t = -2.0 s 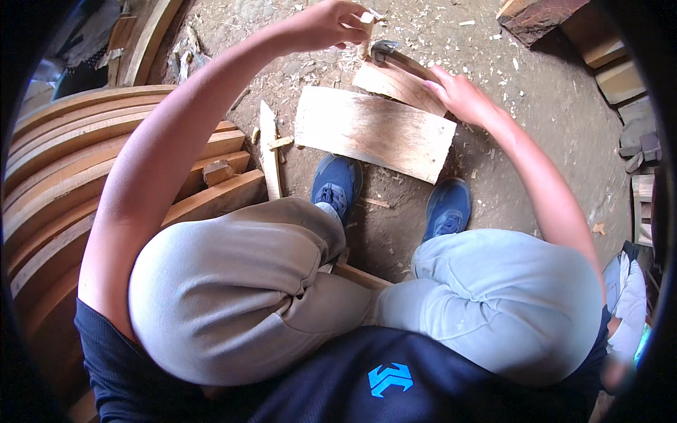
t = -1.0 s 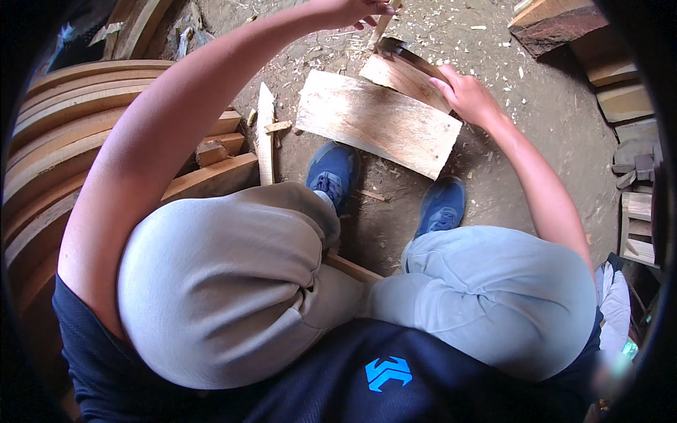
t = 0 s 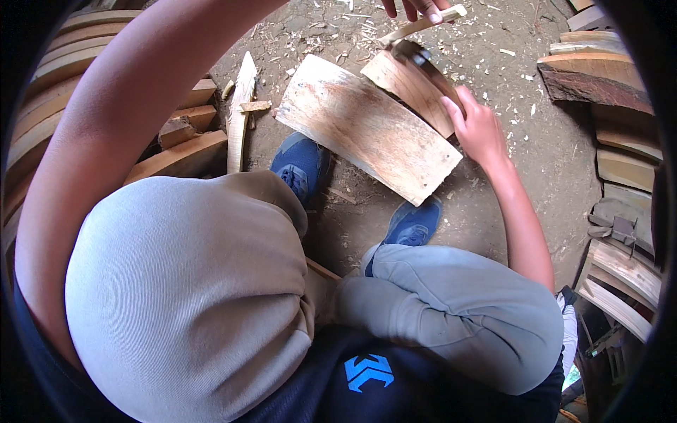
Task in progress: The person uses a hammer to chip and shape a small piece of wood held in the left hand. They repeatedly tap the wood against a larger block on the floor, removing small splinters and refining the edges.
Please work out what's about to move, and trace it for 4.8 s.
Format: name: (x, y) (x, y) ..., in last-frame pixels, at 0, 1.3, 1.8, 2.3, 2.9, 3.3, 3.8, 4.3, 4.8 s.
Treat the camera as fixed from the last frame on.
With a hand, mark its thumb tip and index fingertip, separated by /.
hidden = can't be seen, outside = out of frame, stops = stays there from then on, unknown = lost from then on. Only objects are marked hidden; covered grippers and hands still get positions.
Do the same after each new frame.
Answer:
claw hammer with wooden handle: (439, 80) (385, 114) (354, 91) (350, 102) (351, 96) (350, 98) (349, 104) (351, 98) (354, 93)
small thin wooden stick: (421, 24) (266, 36) (277, 40) (276, 41) (281, 42) (283, 44) (281, 44) (282, 46) (270, 51)
left hand: (432, 17)/(436, 18) (258, 16)/(272, 4) (273, 12)/(292, 2) (272, 22)/(296, 10) (274, 27)/(296, 11) (274, 31)/(296, 13) (277, 37)/(299, 18) (277, 34)/(298, 15) (263, 48)/(285, 18)
right hand: (447, 100)/(453, 93) (404, 142)/(411, 131) (373, 122)/(387, 111) (368, 130)/(382, 119) (369, 127)/(386, 116) (371, 130)/(387, 119) (373, 132)/(388, 124) (370, 129)/(385, 122) (368, 128)/(384, 123)

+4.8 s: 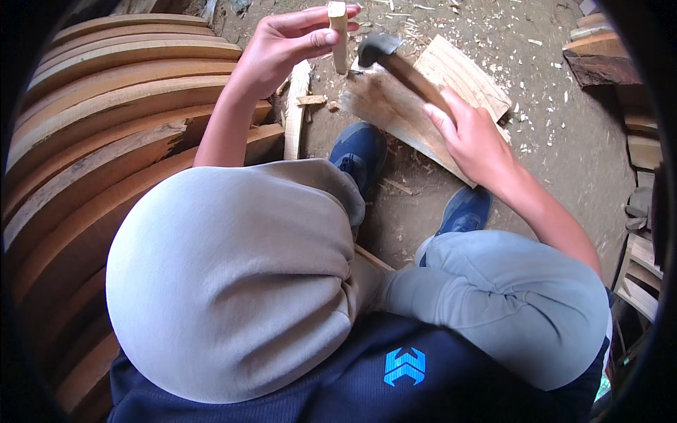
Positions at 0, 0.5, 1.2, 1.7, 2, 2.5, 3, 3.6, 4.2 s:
claw hammer with wooden handle: (413, 79) (419, 72) (452, 58) (445, 67) (472, 64) (459, 66) (463, 59) (461, 57) (460, 63)
small thin wooden stick: (338, 37) (342, 44) (301, 23) (312, 26) (344, 42) (380, 58) (383, 58) (379, 42) (317, 31)
left hand: (334, 33)/(348, 9) (340, 52)/(355, 31) outside outside (317, 2)/(331, 7) (359, 14)/(370, 21) (360, 14)/(369, 24) outside/(357, 10) outside/(306, 9)
right hand: (429, 110)/(440, 108) (434, 104)/(443, 98) (462, 85)/(461, 76) (456, 95)/(455, 85) (444, 104)/(440, 92) (437, 101)/(435, 95) (443, 100)/(444, 90) (444, 91)/(443, 88) (446, 98)/(447, 92)

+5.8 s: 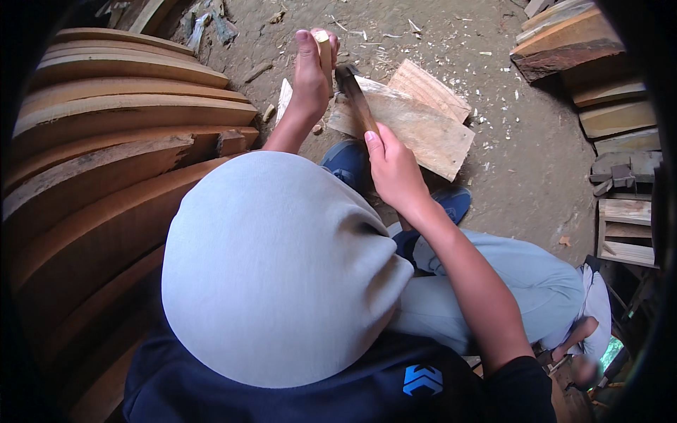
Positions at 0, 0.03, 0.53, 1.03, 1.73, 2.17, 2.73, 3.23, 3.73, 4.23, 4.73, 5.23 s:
claw hammer with wooden handle: (361, 109) (359, 109) (356, 113) (369, 104) (358, 115) (367, 104) (364, 114) (365, 112) (374, 117) (387, 107) (374, 122) (383, 111)
small thin wooden stick: (326, 61) (324, 62) (327, 66) (329, 68) (332, 64) (335, 60) (346, 52) (339, 59) (334, 64) (333, 64) (338, 65) (322, 67)
left hand: (297, 31)/(332, 48) (299, 31)/(333, 48) (313, 30)/(330, 40) (309, 33)/(322, 37) (320, 32)/(330, 30) (317, 26)/(329, 25) (337, 18)/(334, 5) (336, 19)/(323, 3) (325, 22)/(307, 4) (331, 23)/outside (331, 19)/outside (293, 29)/(326, 37)
right hand: (371, 133)/(371, 132) (371, 133)/(370, 132) (365, 140)/(361, 134) (369, 135)/(370, 124) (367, 141)/(368, 133) (370, 136)/(368, 130) (374, 130)/(368, 140) (376, 130)/(368, 140) (383, 136)/(378, 144) (388, 129)/(393, 138) (375, 139)/(384, 146) (386, 132)/(391, 140)

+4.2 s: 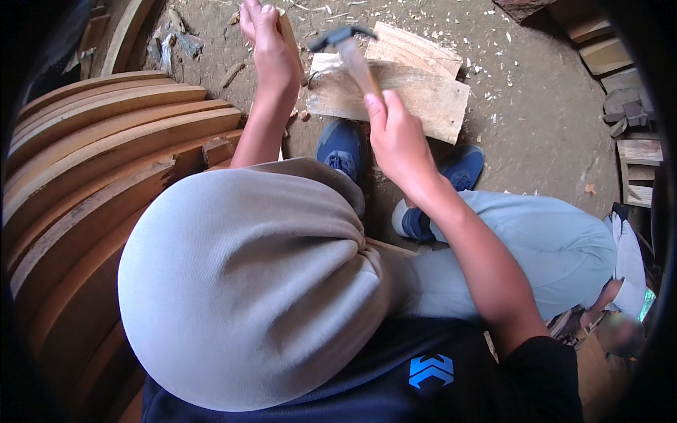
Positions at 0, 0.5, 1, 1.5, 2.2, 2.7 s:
claw hammer with wooden handle: (363, 76) (353, 95) (359, 82) (405, 70) (385, 84) (382, 77)
small thin wooden stick: (292, 48) (298, 47) (280, 53) (258, 60) (271, 56) (307, 59)
left hand: (272, 8)/outside (273, 4)/outside (237, 26)/(276, 23) (174, 56)/(214, 41) (190, 49)/(225, 37) (228, 27)/(269, 25)
right hand: (370, 99)/(379, 108) (358, 113)/(372, 118) (366, 103)/(377, 110) (407, 103)/(414, 88) (410, 114)/(409, 86) (371, 90)/(367, 82)

